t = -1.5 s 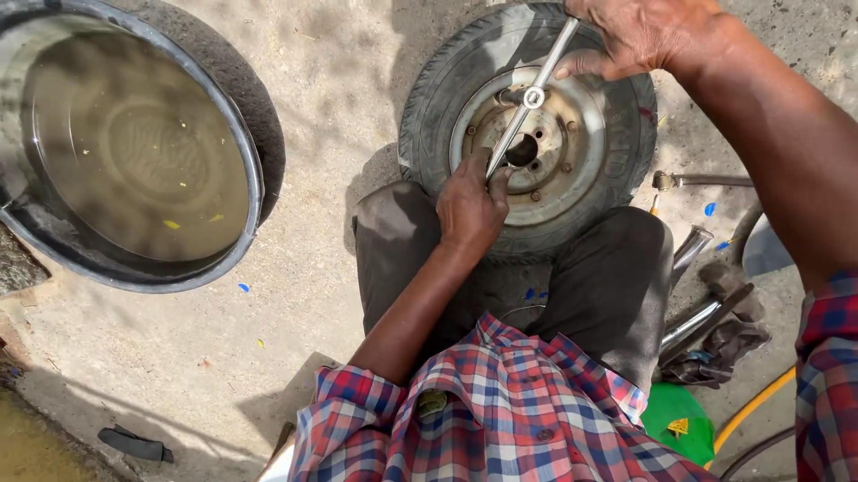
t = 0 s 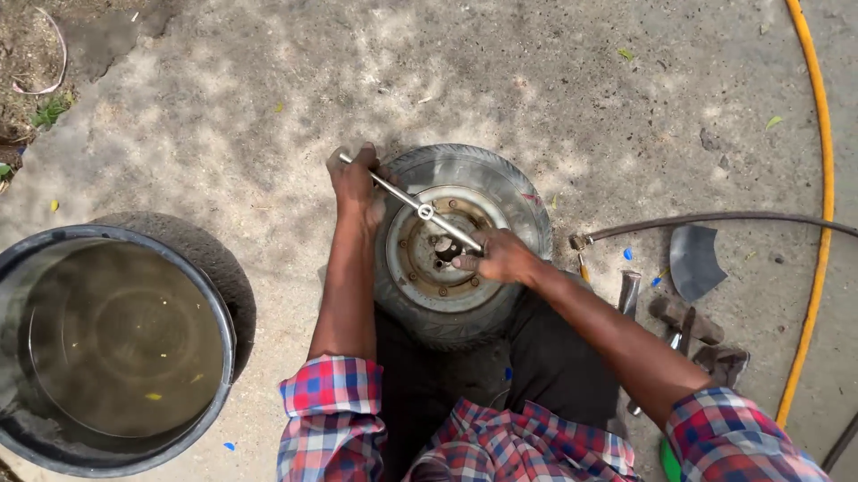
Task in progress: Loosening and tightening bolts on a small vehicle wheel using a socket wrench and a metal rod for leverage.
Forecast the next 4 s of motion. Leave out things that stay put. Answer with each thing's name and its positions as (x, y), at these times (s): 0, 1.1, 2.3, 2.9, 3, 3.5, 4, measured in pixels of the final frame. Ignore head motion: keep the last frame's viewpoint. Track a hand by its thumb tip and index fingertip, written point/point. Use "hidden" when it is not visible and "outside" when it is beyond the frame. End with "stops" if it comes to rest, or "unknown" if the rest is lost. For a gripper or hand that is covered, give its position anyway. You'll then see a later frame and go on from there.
metal T-handle socket wrench: (425, 212) (435, 230) (428, 214) (429, 221) (431, 220) (442, 235) (456, 231)
left hand: (377, 147)/(351, 147) (470, 296)/(416, 257) (393, 267)/(388, 269) (345, 269)/(364, 271) (340, 262)/(362, 267) (370, 258)/(371, 259) (451, 310)/(450, 315)
right hand: (460, 262)/(468, 244) (446, 216)/(429, 163) (462, 203)/(454, 142) (453, 194)/(477, 161) (465, 195)/(493, 168) (470, 235)/(470, 187) (463, 241)/(441, 227)

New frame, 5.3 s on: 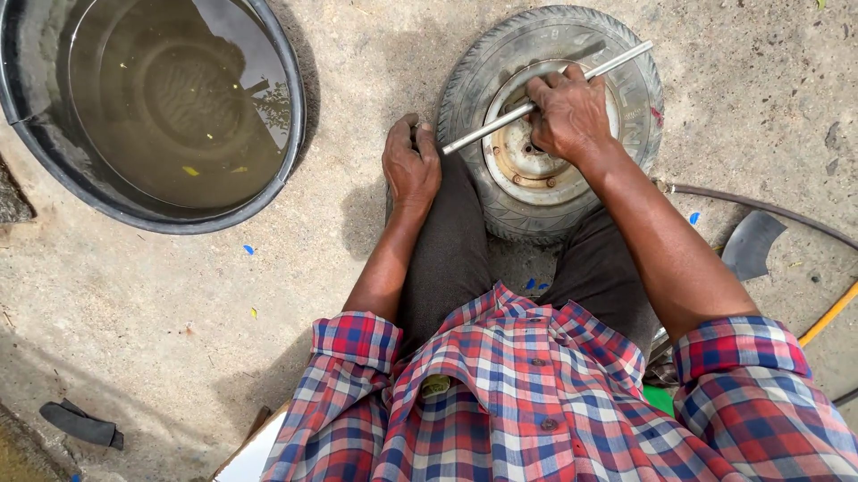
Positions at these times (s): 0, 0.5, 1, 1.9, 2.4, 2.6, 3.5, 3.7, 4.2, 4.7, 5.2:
metal T-handle socket wrench: (547, 100) (532, 88) (516, 129) (503, 93) (525, 108) (514, 123) (512, 118) (508, 120) (531, 129) (510, 131) (517, 96)
left hand: (424, 129)/(415, 118) (503, 175)/(476, 146) (458, 168)/(452, 135) (619, 106)/(599, 63) (632, 136)/(607, 112) (595, 195)/(582, 162) (442, 64)/(399, 85) (524, 5)/(496, 22) (554, 121)/(536, 63) (539, 20)/outside (525, 166)/(476, 112)
right hand: (534, 109)/(531, 100) (509, 73)/(522, 88) (552, 127)/(558, 102) (560, 169)/(559, 177) (431, 114)/(401, 92) (459, 59)/(441, 21) (569, 140)/(582, 138) (519, 187)/(517, 211) (555, 164)/(555, 177) (515, 198)/(518, 210) (561, 79)/(568, 40)

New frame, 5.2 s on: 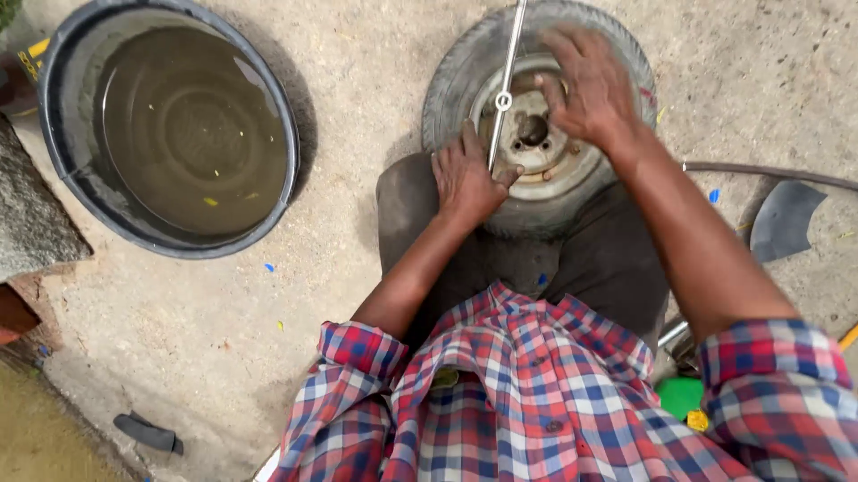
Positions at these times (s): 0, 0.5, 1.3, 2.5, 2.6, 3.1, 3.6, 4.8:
metal T-handle socket wrench: (503, 100) (507, 112) hidden (485, 123) (484, 123) (513, 98) (496, 118) (507, 128)
left hand: (519, 171)/(464, 121) (411, 101)/(414, 102) unknown
right hand: (544, 78)/(547, 36) (546, 115)/(567, 108) (480, 163)/(469, 155) (489, 184)/(473, 211) (495, 180)/(479, 199) (514, 70)/(505, 39) (524, 119)/(543, 89) (496, 169)/(505, 182)

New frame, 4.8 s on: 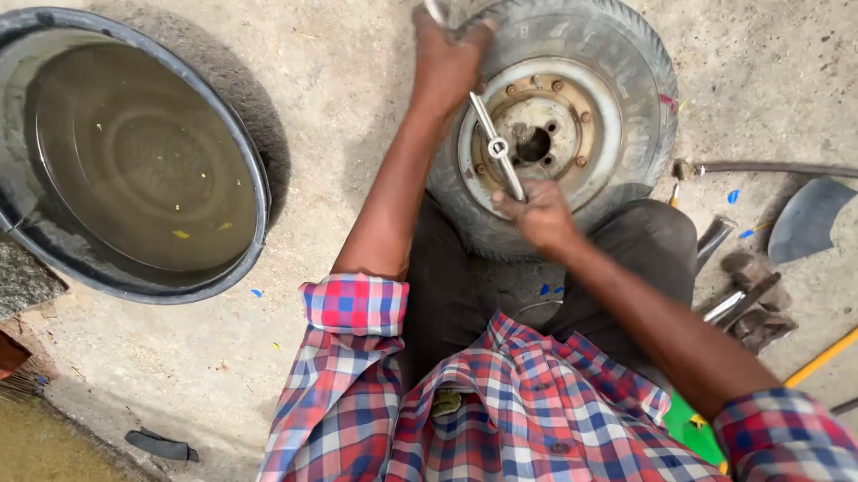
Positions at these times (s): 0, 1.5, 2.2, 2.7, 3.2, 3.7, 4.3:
metal T-handle socket wrench: (497, 147) (490, 125) (481, 133) (492, 123) (483, 126) (498, 115) (495, 125)
left hand: (490, 23)/(448, 5) (422, 155)/(434, 127) (396, 30)/(395, 61) (419, 58)/(386, 60) (448, 55)/(443, 48) (411, 120)/(405, 105) (461, 185)/(398, 170)
right hand: (488, 190)/(498, 201) (544, 120)/(579, 92) (536, 163)/(564, 168) (534, 170)/(541, 160) (515, 180)/(524, 187) (494, 125)/(495, 91) (507, 123)/(507, 126)

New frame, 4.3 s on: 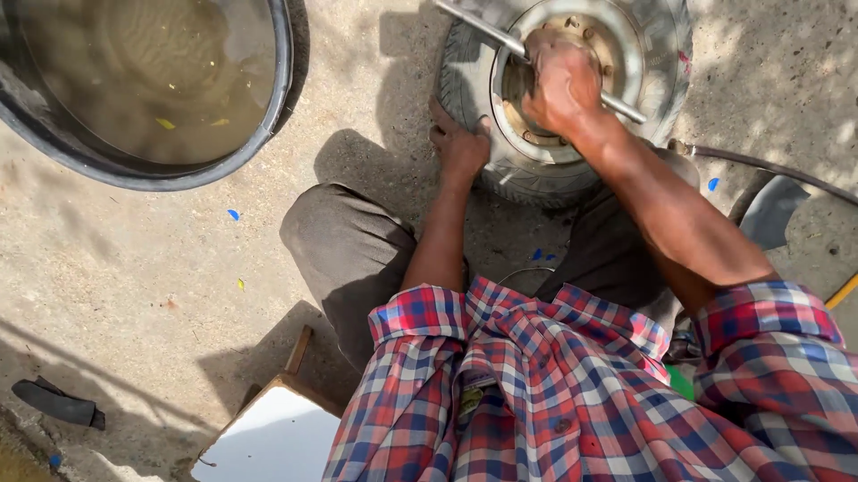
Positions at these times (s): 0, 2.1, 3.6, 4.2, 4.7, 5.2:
metal T-handle socket wrench: (536, 58) (528, 84) (512, 107) (499, 95) (523, 97) (513, 94)
left hand: (485, 124)/(425, 100) (472, 129)/(472, 119) (614, 189)/(607, 160) (488, 15)/(471, 28) (537, 87)/(512, 35) (532, 12)/(525, 20)
right hand: (548, 57)/(548, 60) (555, 58)/(567, 27) (458, 44)/(437, 28) (520, 151)/(528, 192) (543, 123)/(543, 134) (510, 168)/(509, 182)

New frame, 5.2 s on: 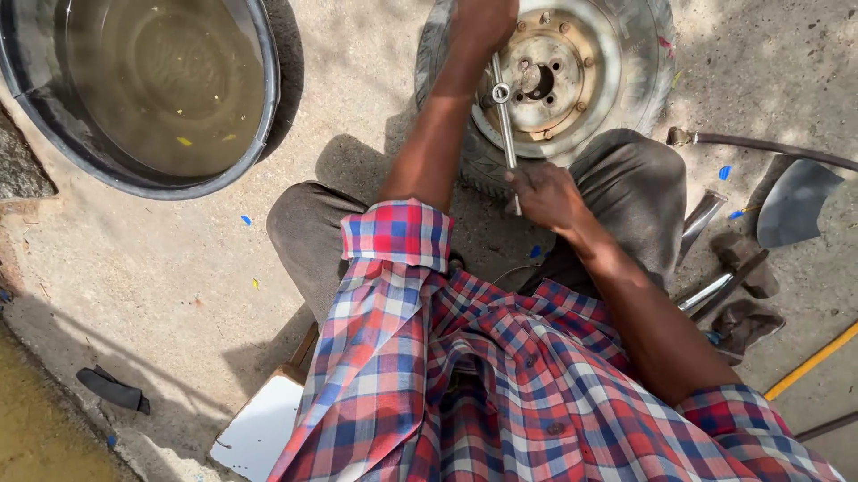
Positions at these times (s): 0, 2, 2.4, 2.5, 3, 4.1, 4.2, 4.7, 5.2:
metal T-handle socket wrench: (500, 92) (487, 90) (492, 91) (484, 102) (499, 116) (489, 94) (490, 93) (487, 104) (499, 108)
left hand: (519, 1)/(514, 9) (482, 177)/(474, 139) (413, 156)/(432, 129) (435, 147)/(437, 129) (383, 51)/(396, 75) (397, 9)/(400, 27) (399, 7)/(403, 26) (417, 27)/(420, 52) (417, 98)/(422, 120)

